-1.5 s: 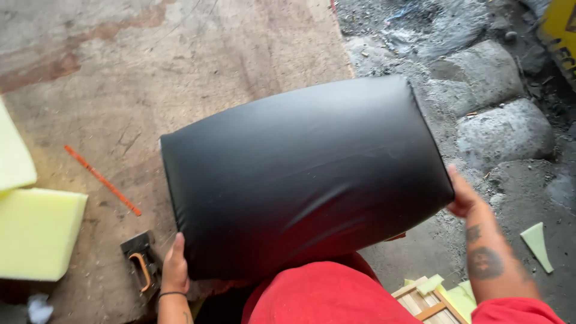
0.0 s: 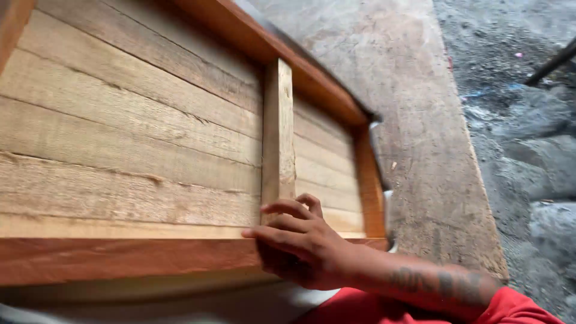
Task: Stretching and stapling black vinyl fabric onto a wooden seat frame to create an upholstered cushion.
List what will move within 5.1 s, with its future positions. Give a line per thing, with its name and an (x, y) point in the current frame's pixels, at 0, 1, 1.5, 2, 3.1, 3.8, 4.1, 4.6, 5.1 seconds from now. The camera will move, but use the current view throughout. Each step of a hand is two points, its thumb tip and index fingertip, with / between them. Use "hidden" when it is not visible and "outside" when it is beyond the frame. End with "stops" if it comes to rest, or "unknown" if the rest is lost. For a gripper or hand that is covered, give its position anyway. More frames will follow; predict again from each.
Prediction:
wooden seat frame with black vinyl cover: (216, 148) (391, 155) (389, 158) (398, 165) (388, 159) (392, 156) (394, 153) (386, 164) (388, 165)
metal staple gun with orange handle: hidden (259, 223) (233, 217) stops
left hand: (323, 219)/(336, 222) (286, 243)/(261, 233) (241, 238)/(227, 220) (327, 230)/(328, 230) (342, 229)/(336, 229) (351, 224)/(345, 222) (364, 221)/(356, 219) (357, 224)/(350, 226) (358, 225)/(352, 225)
right hand: (266, 266)/(247, 234) (373, 222)/(364, 203) (411, 267)/(412, 250) (420, 257)/(423, 260) (400, 241)/(408, 243) (393, 244)/(394, 237) (389, 239)/(395, 232) (386, 241)/(379, 228) (384, 228)/(392, 234)

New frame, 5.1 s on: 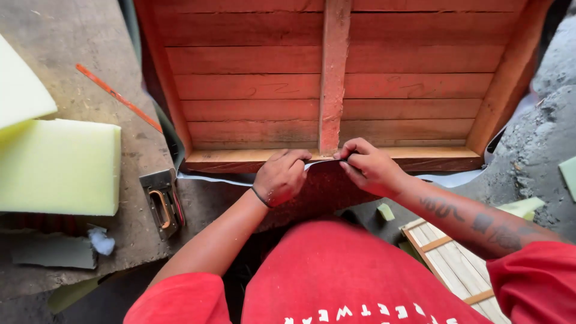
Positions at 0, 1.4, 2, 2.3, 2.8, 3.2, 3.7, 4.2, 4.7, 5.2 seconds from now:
wooden seat frame with black vinyl cover: (334, 76) (338, 31) (337, 64) (341, 66) (341, 71) (342, 68) (343, 68) (343, 67) (350, 68) (350, 63)
metal staple gun with orange handle: (162, 203) (162, 203) (162, 203) (162, 203) (166, 189) (273, 215) (295, 184) (311, 185) (332, 198) (349, 200)
left hand: (308, 170)/(303, 171) (307, 57)/(284, 65) (303, 162)/(292, 159) (304, 158)/(291, 147) (187, 195)/(169, 190) (291, 225)/(291, 210) (294, 194)/(287, 193) (306, 193)/(299, 191) (324, 206)/(315, 198) (332, 210)/(327, 198)
right hand: (340, 164)/(351, 168) (334, 61)/(380, 62) (331, 164)/(336, 160) (338, 162)/(320, 163) (336, 154)/(318, 159) (336, 157)/(317, 161) (334, 155)/(316, 156) (343, 145)/(325, 134) (349, 139)/(336, 129) (358, 126)/(347, 109)

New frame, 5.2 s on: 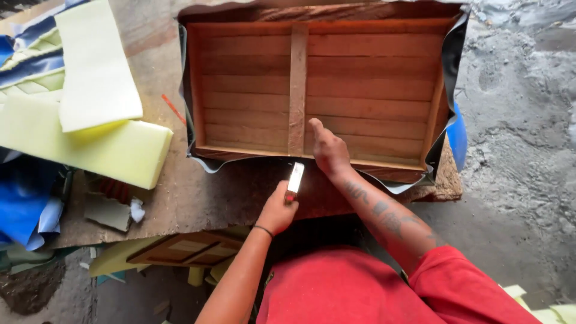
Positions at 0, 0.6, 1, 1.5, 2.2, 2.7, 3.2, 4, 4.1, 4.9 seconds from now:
wooden seat frame with black vinyl cover: (311, 90) (309, 90) (304, 93) (300, 89) (306, 97) (305, 96) (318, 108) (314, 127) (313, 122) (316, 117)
metal staple gun with orange handle: (294, 183) (308, 182) (310, 178) (182, 184) (176, 193) stops
left hand: (294, 203)/(294, 194) (311, 200)/(305, 197) (309, 191)/(306, 191) (190, 193)/(185, 195) (219, 172)/(216, 150) (202, 130)/(214, 126) (251, 193)/(263, 184) (272, 218)/(279, 196) (278, 223)/(282, 194) (301, 206)/(290, 199)
right hand: (320, 137)/(311, 123) (331, 124)/(328, 117) (336, 121)/(337, 113) (308, 127)/(313, 123) (328, 136)/(339, 142) (253, 104)/(254, 90) (295, 222)/(289, 187) (348, 214)/(347, 209) (353, 215)/(347, 208) (335, 210)/(339, 204)

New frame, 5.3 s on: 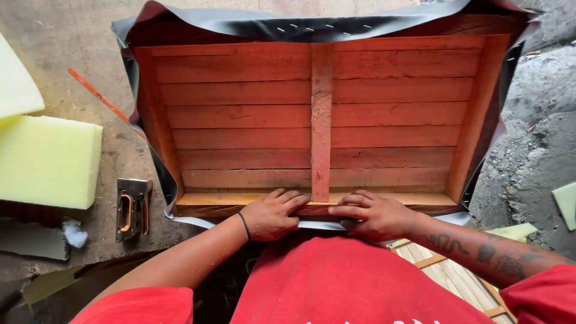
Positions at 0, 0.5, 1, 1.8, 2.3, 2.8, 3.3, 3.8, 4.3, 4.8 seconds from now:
wooden seat frame with black vinyl cover: (320, 121) (323, 127) (320, 117) (316, 91) (337, 47) outside outside (330, 48) (325, 82) (317, 91)
left hand: (299, 225)/(291, 220) (298, 228)/(297, 220) (300, 206)/(293, 203) (290, 106)/(277, 107) (301, 17)/(273, 39) outside outside (276, 4)/(269, 26) (285, 80)/(276, 90) (290, 114)/(280, 118)
right hand: (347, 233)/(343, 225) (348, 232)/(339, 225) (343, 202)/(348, 202) (325, 117)/(337, 126) (319, 9)/(369, 23) outside outside (365, 7)/(404, 25) (354, 84)/(361, 100) (334, 104)/(348, 117)

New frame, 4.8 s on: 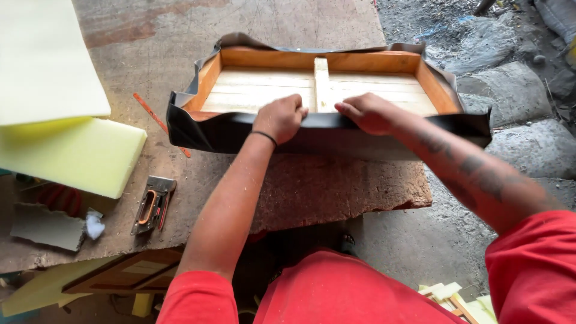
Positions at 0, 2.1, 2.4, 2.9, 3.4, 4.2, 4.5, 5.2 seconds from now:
wooden seat frame with black vinyl cover: (324, 103) outside outside (335, 33) (333, 52) (335, 59) (336, 49) (322, 74)
left hand: (305, 109)/(298, 114) outside outside (309, 68)/(296, 50) (302, 85)/(292, 74) (307, 51)/(294, 46) (310, 42)/(297, 36) (281, 118)/(272, 111)

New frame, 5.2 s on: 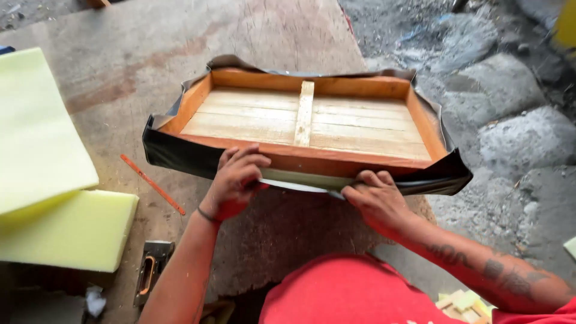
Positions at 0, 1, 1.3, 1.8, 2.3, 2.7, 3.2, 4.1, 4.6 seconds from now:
wooden seat frame with black vinyl cover: (304, 133) (322, 103) (322, 100) (304, 107) (291, 107) (287, 107) (308, 98) (315, 117) (309, 184)
left hand: (268, 184)/(258, 181) (272, 136)/(271, 100) (275, 127)/(273, 105) (270, 138)/(287, 103) (274, 141)/(286, 111) (278, 134)/(275, 112) (273, 135)/(256, 103) (255, 87)/(250, 88) (271, 256)/(252, 254)
right hand: (352, 195)/(347, 192) (369, 146)/(367, 99) (368, 138)/(369, 110) (339, 148)/(337, 106) (346, 150)/(347, 118) (376, 145)/(372, 116) (372, 128)/(381, 102) (368, 86)/(398, 82) (351, 255)/(362, 251)

